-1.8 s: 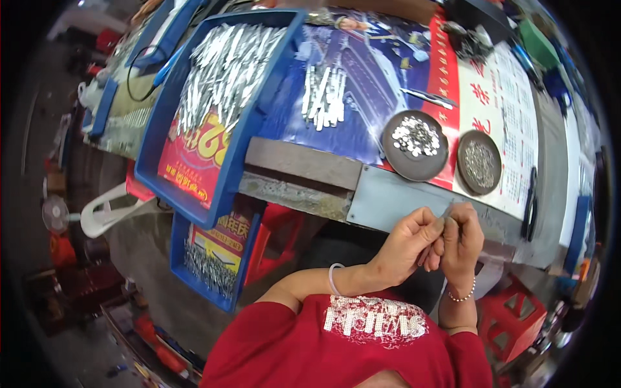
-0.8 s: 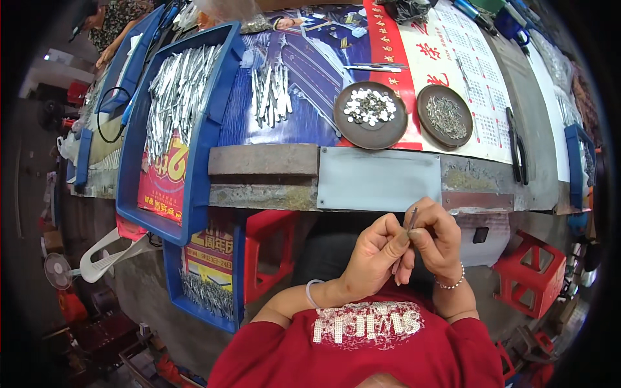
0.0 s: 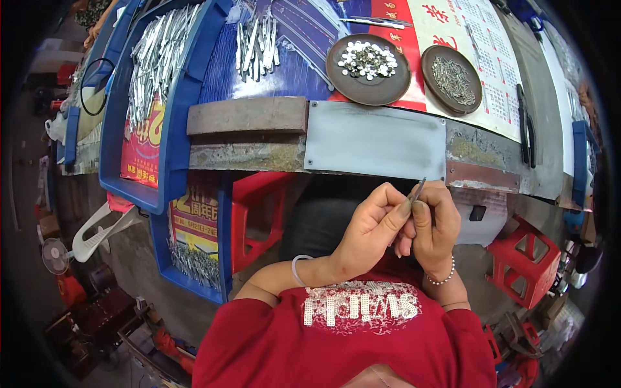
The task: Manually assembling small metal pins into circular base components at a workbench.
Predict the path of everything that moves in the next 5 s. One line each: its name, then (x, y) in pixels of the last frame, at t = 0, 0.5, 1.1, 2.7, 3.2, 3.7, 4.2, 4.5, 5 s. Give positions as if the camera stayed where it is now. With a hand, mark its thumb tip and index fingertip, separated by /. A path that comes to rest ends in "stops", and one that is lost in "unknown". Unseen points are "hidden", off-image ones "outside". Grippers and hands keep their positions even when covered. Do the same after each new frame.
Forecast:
silver metal tweezers: (416, 193) (411, 189) (418, 197) (336, 177) (352, 190) (356, 192) (395, 198) (408, 210) (418, 224)
small round metal disc: hidden hidden hidden hidden hidden hidden (403, 222) (404, 225) (414, 230)
left hand: (405, 202)/(406, 212) (398, 200)/(401, 206) (405, 205)/(405, 215) (328, 184)/(337, 179) (342, 200)/(352, 196) (349, 202)/(358, 196) (385, 212)/(391, 200) (394, 227)/(405, 209) (400, 238)/(412, 221)
right hand: (413, 200)/(419, 200) (407, 198)/(413, 195) (414, 201)/(421, 198) (259, 354)/(237, 331) (383, 96)/(373, 79) (393, 115)/(397, 110) (408, 226)/(412, 219) (405, 227)/(415, 225) (412, 229)/(421, 219)

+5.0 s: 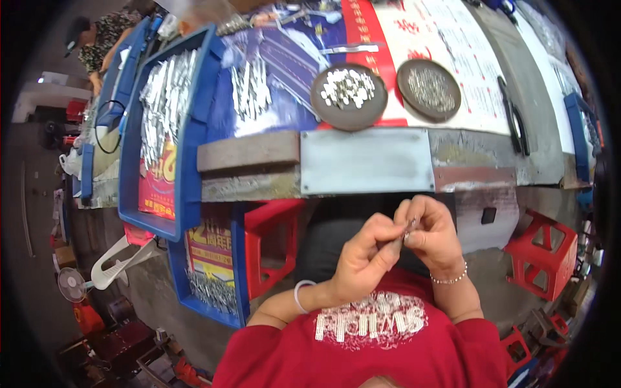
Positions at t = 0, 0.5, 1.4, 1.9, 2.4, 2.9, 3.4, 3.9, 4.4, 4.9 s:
silver metal tweezers: (409, 231) (389, 212) (406, 224) (399, 218) (389, 220) (398, 240) (401, 232) (392, 228) (399, 228) hidden
small round metal disc: (407, 237) (390, 218) (405, 231) (395, 229) (386, 227) hidden hidden hidden (397, 230) hidden
left hand: (395, 247)/(402, 228) (381, 228)/(383, 213) (395, 240)/(399, 225) (387, 236)/(388, 221) (379, 236)/(380, 227) (385, 248)/(382, 241) (384, 243)/(382, 237) (382, 236)/(382, 227) (391, 231)/(401, 230) (254, 86)/(254, 78)
right hand: (404, 237)/(412, 226) (387, 219)/(394, 211) (399, 221)/(409, 221) (398, 212)/(435, 170) (389, 203)/(396, 216) (371, 253)/(391, 214) (413, 239)/(455, 161) (423, 219)/(412, 227) (406, 209)/(415, 223) (427, 191)/(416, 193)

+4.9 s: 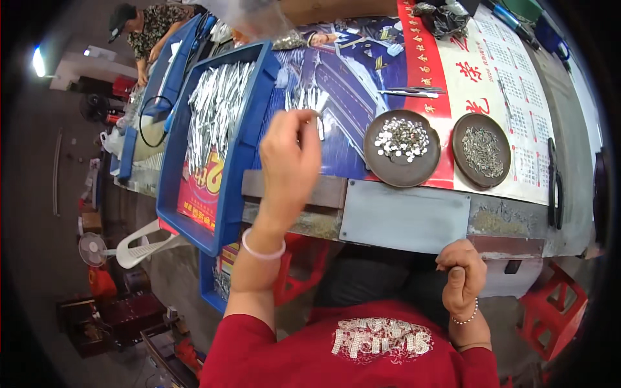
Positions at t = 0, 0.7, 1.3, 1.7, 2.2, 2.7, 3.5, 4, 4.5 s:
left hand: (309, 124)/(310, 114) (321, 300)/(320, 296) (358, 375)/(359, 374) (382, 358)/(383, 357) (391, 345)/(394, 343) (372, 335)/(376, 337) (344, 350)/(341, 347) (290, 354)/(290, 347) (390, 104)/(391, 91)
right hand: (455, 264)/(445, 259) (453, 257)/(449, 255) (473, 214)/(463, 223) (465, 206)/(463, 217) (444, 193)/(453, 200) (450, 185)/(461, 193) (457, 226)/(465, 236) (430, 233)/(436, 240) (427, 234)/(437, 241)

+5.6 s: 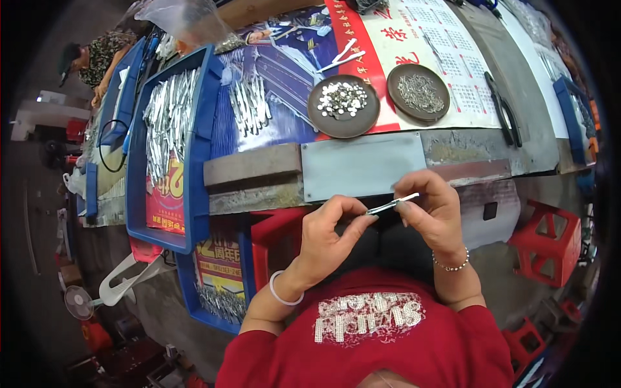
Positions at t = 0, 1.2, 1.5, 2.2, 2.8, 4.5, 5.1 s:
silver metal tweezers: (390, 205) (376, 212) (380, 211) (381, 208) (389, 208) (410, 189) (398, 159)
left hand: (369, 217)/(361, 210) (372, 215)/(383, 215) (374, 213)/(385, 215) (373, 200)/(382, 210) (380, 207)/(385, 219) (398, 195)/(400, 203) (389, 161)/(393, 172)
right hand: (401, 203)/(400, 184) (427, 85)/(429, 86) (429, 80)/(432, 82) (413, 179)/(416, 178) (395, 211)/(401, 209) (406, 192)/(410, 192) (406, 169)/(408, 163)

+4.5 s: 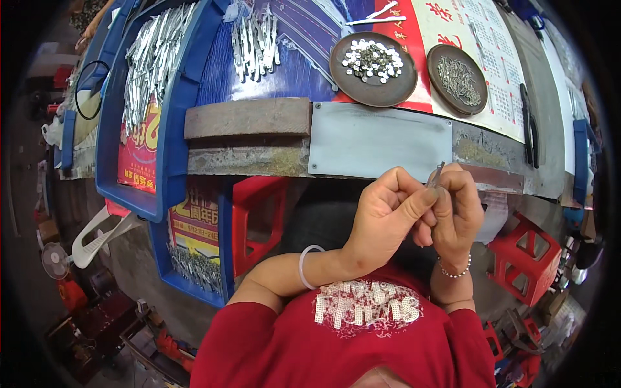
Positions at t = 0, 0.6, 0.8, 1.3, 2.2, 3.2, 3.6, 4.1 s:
silver metal tweezers: (434, 181) (429, 143) (425, 139) (418, 145) (423, 130) (382, 179) (385, 185) (397, 188)
left hand: (428, 190)/(424, 197) (424, 147)/(422, 159) (421, 142)/(420, 156) (415, 131)/(419, 148) (415, 134)/(420, 140) (370, 176)/(385, 182) (375, 177)/(388, 189) (385, 180)/(396, 192)
right hand: (434, 187)/(437, 187) (436, 160)/(443, 155) (435, 156)/(440, 151) (433, 152)/(434, 146) (431, 152)/(439, 144) (423, 153)/(426, 144) (433, 158)/(442, 155) (413, 180)/(423, 172)

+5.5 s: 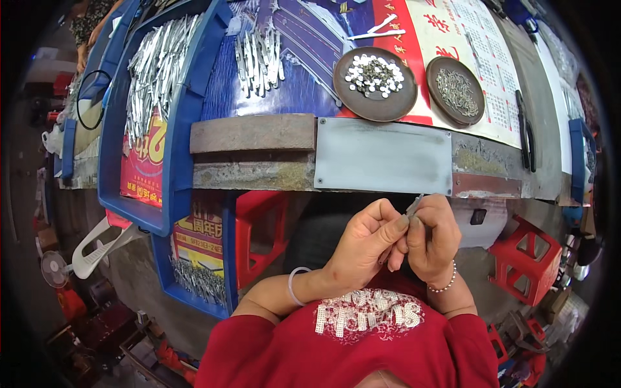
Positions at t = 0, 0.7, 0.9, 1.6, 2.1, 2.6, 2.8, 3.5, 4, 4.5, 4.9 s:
silver metal tweezers: (411, 210) (412, 221) (412, 223) (403, 216) (405, 223) (410, 245) (406, 231) (373, 208) (379, 198) (401, 214) (399, 206)
left hand: (399, 215)/(399, 227) (399, 228)/(397, 238) (396, 230)/(394, 240) (390, 223)/(389, 234) (393, 230)/(391, 237) (401, 254)/(395, 257) (393, 236)/(400, 243) (361, 219)/(373, 214) (370, 214)/(379, 197) (389, 232)/(401, 212) (386, 226)/(392, 206)
right hand: (408, 216)/(416, 216) (404, 226)/(415, 225) (403, 229)/(413, 229) (400, 224)/(406, 221) (399, 232)/(409, 226) (405, 255)/(410, 243) (402, 231)/(403, 222) (392, 128)/(393, 112) (391, 226)/(398, 221) (398, 228)/(411, 220) (396, 214)/(401, 206)

